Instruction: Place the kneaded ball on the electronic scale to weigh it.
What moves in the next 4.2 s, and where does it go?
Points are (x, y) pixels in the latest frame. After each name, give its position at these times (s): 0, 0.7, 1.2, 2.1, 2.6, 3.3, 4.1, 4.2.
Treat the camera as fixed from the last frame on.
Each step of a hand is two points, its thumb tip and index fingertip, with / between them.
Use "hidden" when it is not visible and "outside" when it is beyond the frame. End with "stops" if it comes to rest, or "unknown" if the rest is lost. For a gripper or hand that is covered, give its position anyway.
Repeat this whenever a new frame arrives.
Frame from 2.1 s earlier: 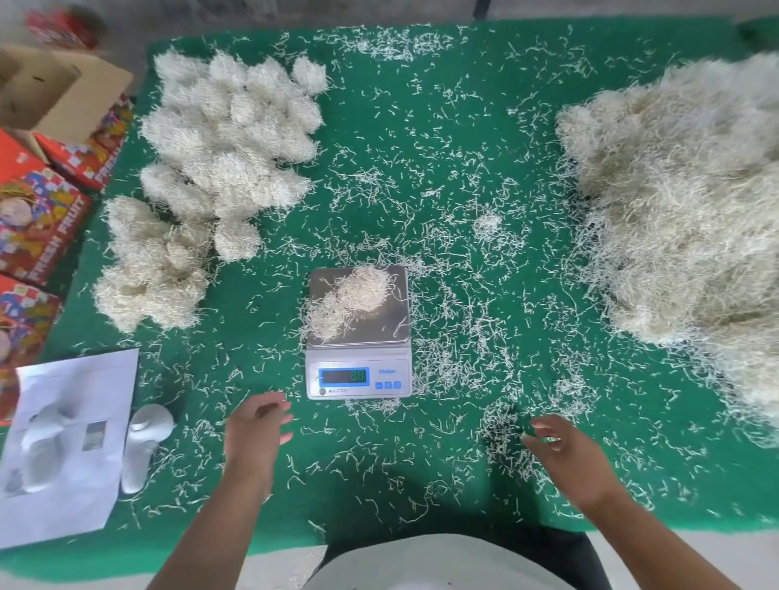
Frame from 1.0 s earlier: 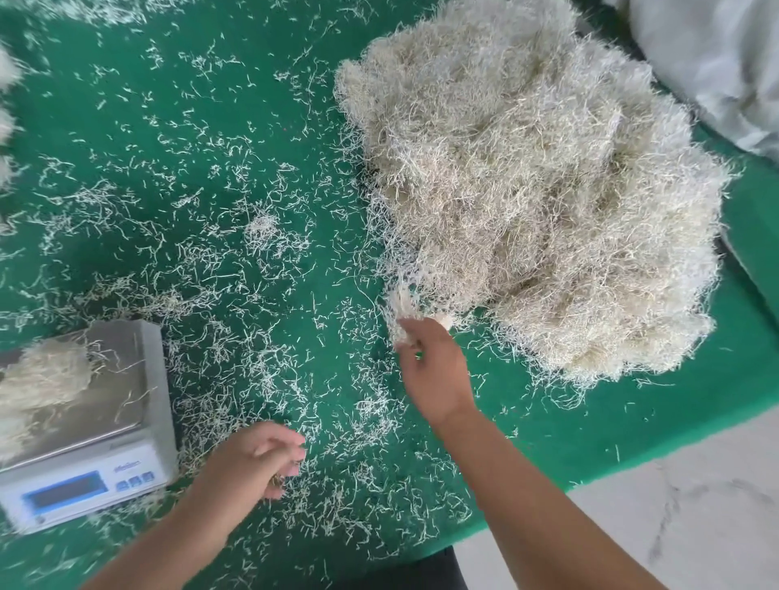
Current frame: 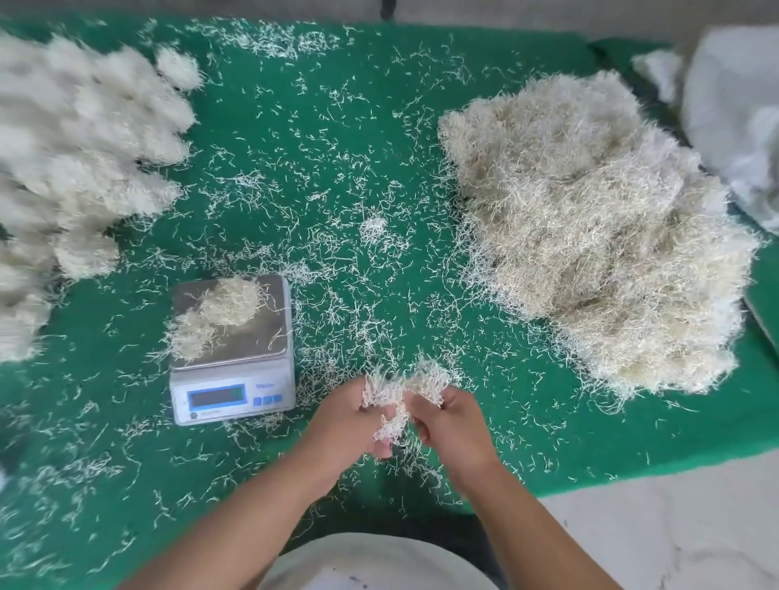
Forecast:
white shredded fiber ball: (215, 316) (215, 316) (215, 316) (215, 316) (215, 316) (237, 310) (252, 322) (228, 323)
small white fiber tuft: (420, 384) (497, 377) stops
left hand: (389, 398)/(358, 370) (246, 430)/(233, 410) (206, 313)/(187, 285) (109, 381)/(112, 371) (107, 348)/(57, 331) (264, 327)/(258, 297) (255, 340)/(256, 309) (236, 345)/(229, 318)
right hand: (407, 394)/(431, 410) (484, 399)/(515, 388) (466, 455)/(488, 432) (432, 449)/(441, 429) (446, 470)/(453, 455) (495, 539)/(498, 523) (474, 527)/(475, 514) (472, 531)/(473, 519)

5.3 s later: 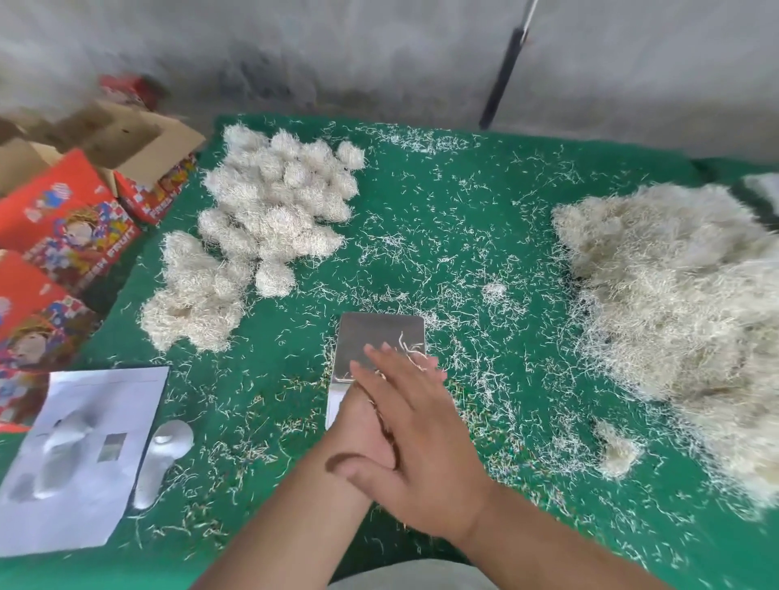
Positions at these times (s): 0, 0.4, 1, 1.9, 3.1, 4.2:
white shredded fiber ball: (405, 371) (494, 380) (577, 456) (519, 407) (469, 434) (387, 338)
right hand: (335, 455)/(356, 361) (488, 343)/(475, 384) (585, 364)/(539, 350) (584, 394)/(565, 348) (510, 394)/(457, 423) (523, 467)/(495, 479)

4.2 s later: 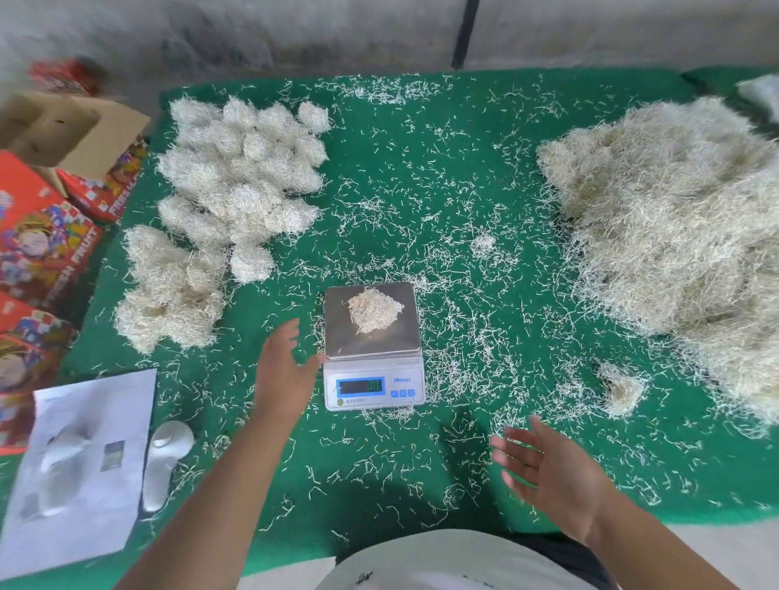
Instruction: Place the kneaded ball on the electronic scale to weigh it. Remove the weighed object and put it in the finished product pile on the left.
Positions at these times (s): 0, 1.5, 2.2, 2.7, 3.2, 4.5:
white shredded fiber ball: (375, 310) (380, 315) (356, 258) hidden hidden hidden
left hand: (323, 355)/(296, 321) (392, 329)/(361, 282) (360, 272)/(351, 236) unknown
right hand: (529, 422)/(501, 436) (565, 474)/(544, 490) (467, 287)/(478, 268) unknown

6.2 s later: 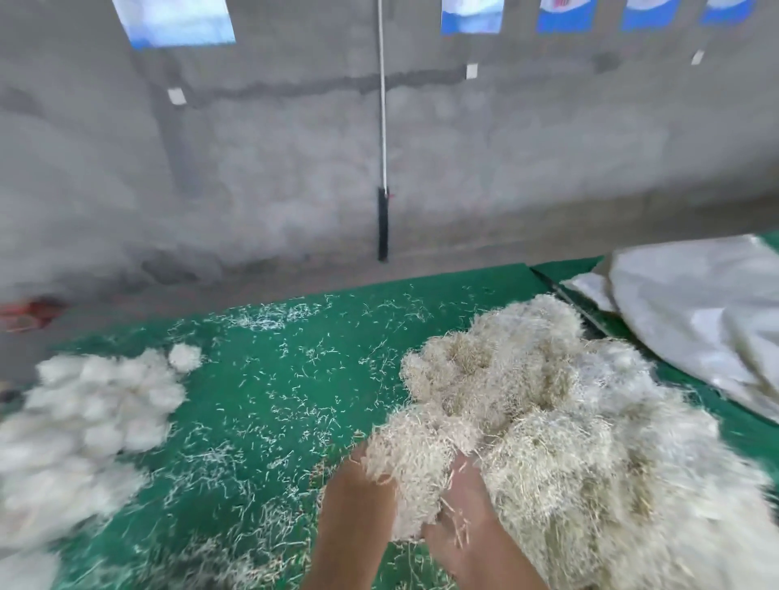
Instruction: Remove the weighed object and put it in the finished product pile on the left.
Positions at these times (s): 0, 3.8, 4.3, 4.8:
white shredded fiber ball: (411, 465) hidden hidden outside

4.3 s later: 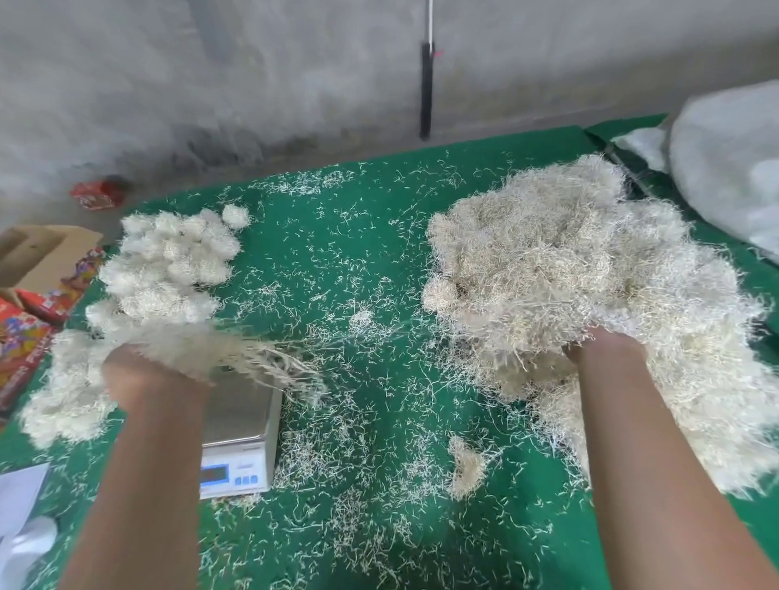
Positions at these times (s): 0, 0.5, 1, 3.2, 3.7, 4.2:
white shredded fiber ball: hidden (289, 346) (360, 357) (319, 516) (258, 473) (302, 389)
loose white fiber clump: hidden (504, 369) (482, 384) stops

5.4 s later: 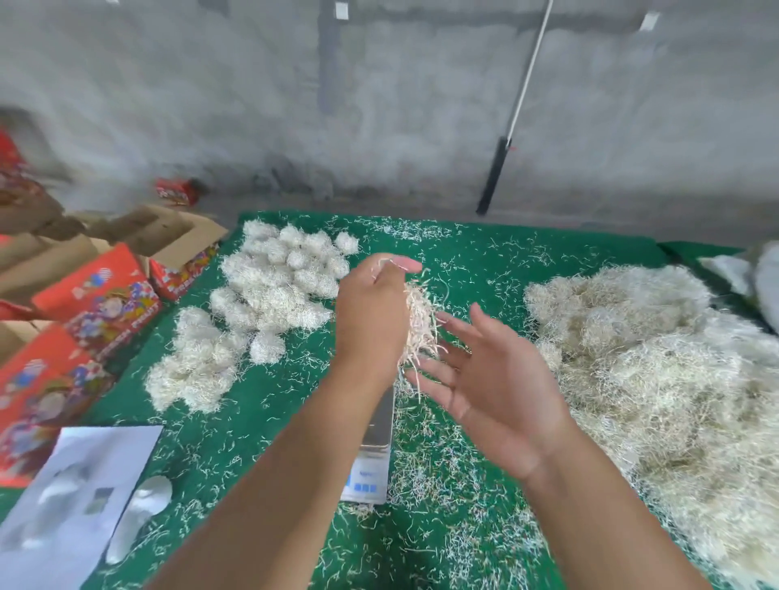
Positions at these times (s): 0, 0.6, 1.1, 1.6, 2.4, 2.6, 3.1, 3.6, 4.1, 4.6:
white shredded fiber ball: (415, 322) (601, 369) (626, 385) (590, 438) (434, 479) (386, 440) (356, 407) stops
left hand: (394, 268)/(420, 265) (629, 352)/(607, 316) (645, 310)/(689, 350) (597, 406)/(613, 369) (447, 505)/(432, 454) (399, 469)/(374, 431) (357, 412)/(339, 405) (273, 522)/(255, 499) (276, 522)/(255, 504) (275, 524)/(254, 505)
right hand: (465, 307)/(430, 313) (641, 313)/(556, 311) (716, 324)/(694, 396) (642, 377)/(537, 380) (478, 443)/(431, 456) (485, 491)/(462, 498) outside (424, 480)/(414, 487) (422, 486)/(411, 485) (414, 469)/(408, 465)

